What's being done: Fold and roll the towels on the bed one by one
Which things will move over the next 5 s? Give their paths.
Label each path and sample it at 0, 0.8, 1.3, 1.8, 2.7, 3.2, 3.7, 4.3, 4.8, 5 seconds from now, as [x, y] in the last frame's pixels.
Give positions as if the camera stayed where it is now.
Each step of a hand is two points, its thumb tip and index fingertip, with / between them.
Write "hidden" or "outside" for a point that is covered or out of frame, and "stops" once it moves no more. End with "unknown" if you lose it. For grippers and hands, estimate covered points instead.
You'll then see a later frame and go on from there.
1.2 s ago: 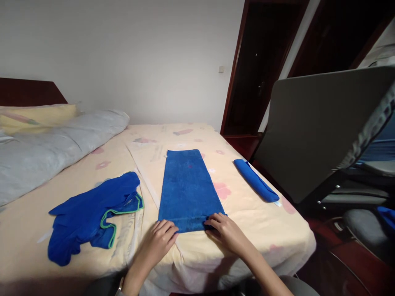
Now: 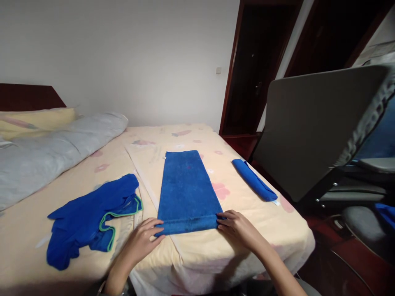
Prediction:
left hand: [163, 233]/[166, 230] [165, 234]/[171, 231] [159, 234]/[170, 229] [160, 206]/[160, 200] [161, 213]/[161, 208] [178, 219]/[182, 212] [169, 218]/[173, 218] [181, 217]/[184, 216] [166, 219]/[170, 218] [165, 218]/[168, 218]
right hand: [219, 224]/[214, 224] [218, 225]/[214, 228] [224, 225]/[215, 224] [219, 198]/[216, 195] [216, 205]/[215, 200] [202, 212]/[197, 208] [209, 213]/[205, 213] [205, 215]/[198, 213] [217, 211]/[212, 214] [217, 211]/[212, 213]

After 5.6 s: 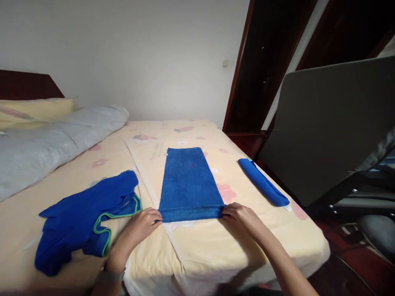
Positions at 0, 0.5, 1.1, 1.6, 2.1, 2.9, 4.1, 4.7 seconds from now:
blue rectangular towel: [189, 185] [188, 185] [188, 185] [189, 185] [188, 186] [188, 178] stops
left hand: [160, 219]/[163, 223] [153, 219]/[156, 227] [159, 220]/[162, 221] [157, 220]/[159, 222] [159, 222]/[163, 216] [161, 200]/[161, 198] [172, 206]/[176, 199] [167, 208]/[175, 205]
right hand: [225, 214]/[221, 216] [228, 214]/[222, 215] [228, 214]/[226, 217] [230, 213]/[231, 217] [225, 215]/[217, 208] [221, 192]/[217, 194] [209, 199]/[206, 196] [210, 202]/[205, 200]

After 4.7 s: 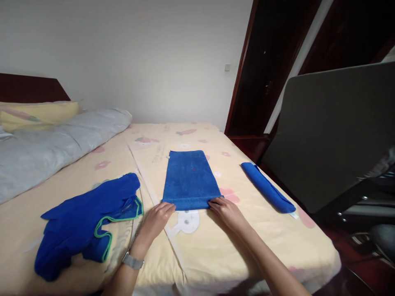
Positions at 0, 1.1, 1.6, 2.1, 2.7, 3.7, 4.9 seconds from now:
blue rectangular towel: [190, 180] [190, 181] [190, 180] [190, 180] [190, 181] [190, 180] [193, 199]
left hand: [169, 212]/[177, 209] [180, 210]/[186, 205] [170, 210]/[172, 212] [188, 211]/[191, 203] [177, 211]/[178, 212] [165, 209]/[178, 200] [163, 240]/[179, 226]
right hand: [213, 207]/[208, 205] [199, 210]/[193, 204] [224, 206]/[218, 203] [200, 208]/[196, 201] [227, 208]/[217, 204] [219, 204]/[207, 196] [230, 234]/[216, 221]

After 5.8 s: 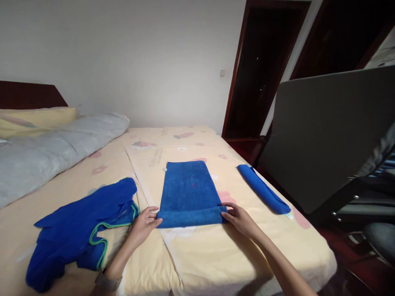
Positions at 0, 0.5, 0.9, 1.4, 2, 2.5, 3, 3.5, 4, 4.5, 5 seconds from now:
blue rectangular towel: [190, 194] [189, 194] [188, 192] [189, 193] [189, 192] [188, 194] [189, 194] [189, 194] [188, 192] [188, 186] [188, 193]
left hand: [161, 218]/[158, 210] [161, 219]/[165, 214] [180, 227]/[188, 215] [169, 228]/[181, 219] [185, 227]/[189, 217] [163, 228]/[177, 221] [152, 228]/[166, 224] [156, 228]/[166, 218] [158, 219]/[165, 213] [163, 203]/[159, 195] [159, 211]/[160, 208]
right hand: [221, 211]/[220, 205] [222, 211]/[219, 205] [196, 226]/[188, 215] [221, 222]/[209, 214] [196, 223]/[190, 211] [222, 222]/[212, 213] [229, 221]/[216, 215] [226, 224]/[212, 212] [224, 213]/[214, 206] [218, 198]/[217, 189] [221, 205]/[218, 201]

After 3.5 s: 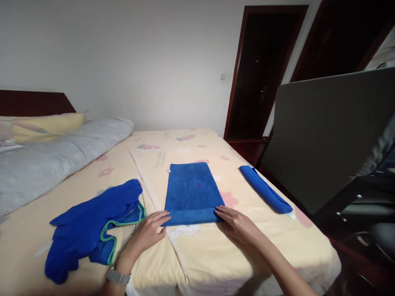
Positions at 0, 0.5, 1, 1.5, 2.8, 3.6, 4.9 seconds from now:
left hand: [162, 226]/[172, 217] [164, 218]/[170, 213] [168, 203]/[165, 195] [164, 210]/[166, 208] [177, 220]/[182, 211] [171, 220]/[179, 214] [165, 214]/[167, 211]
right hand: [230, 223]/[215, 211] [227, 212]/[218, 206] [221, 198]/[220, 190] [225, 205]/[221, 201] [219, 215]/[212, 204] [220, 215]/[211, 207] [226, 210]/[222, 208]

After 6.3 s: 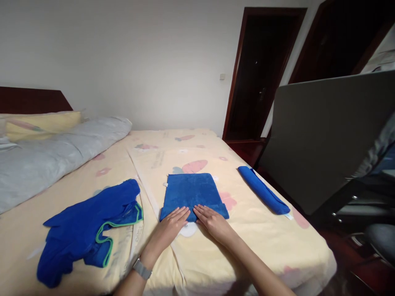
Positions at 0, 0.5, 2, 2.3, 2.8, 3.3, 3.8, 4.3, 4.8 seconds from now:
left hand: [187, 223]/[194, 211] [172, 224]/[182, 214] [165, 222]/[170, 213] [165, 207]/[167, 202] [168, 199]/[165, 195] [165, 214]/[164, 208] [185, 223]/[190, 209] [168, 223]/[175, 210] [165, 223]/[170, 212]
right hand: [198, 221]/[191, 210] [216, 219]/[207, 210] [223, 219]/[216, 207] [221, 202]/[217, 197] [220, 198]/[218, 191] [230, 214]/[225, 206] [199, 222]/[193, 209] [222, 220]/[214, 208] [225, 221]/[218, 209]

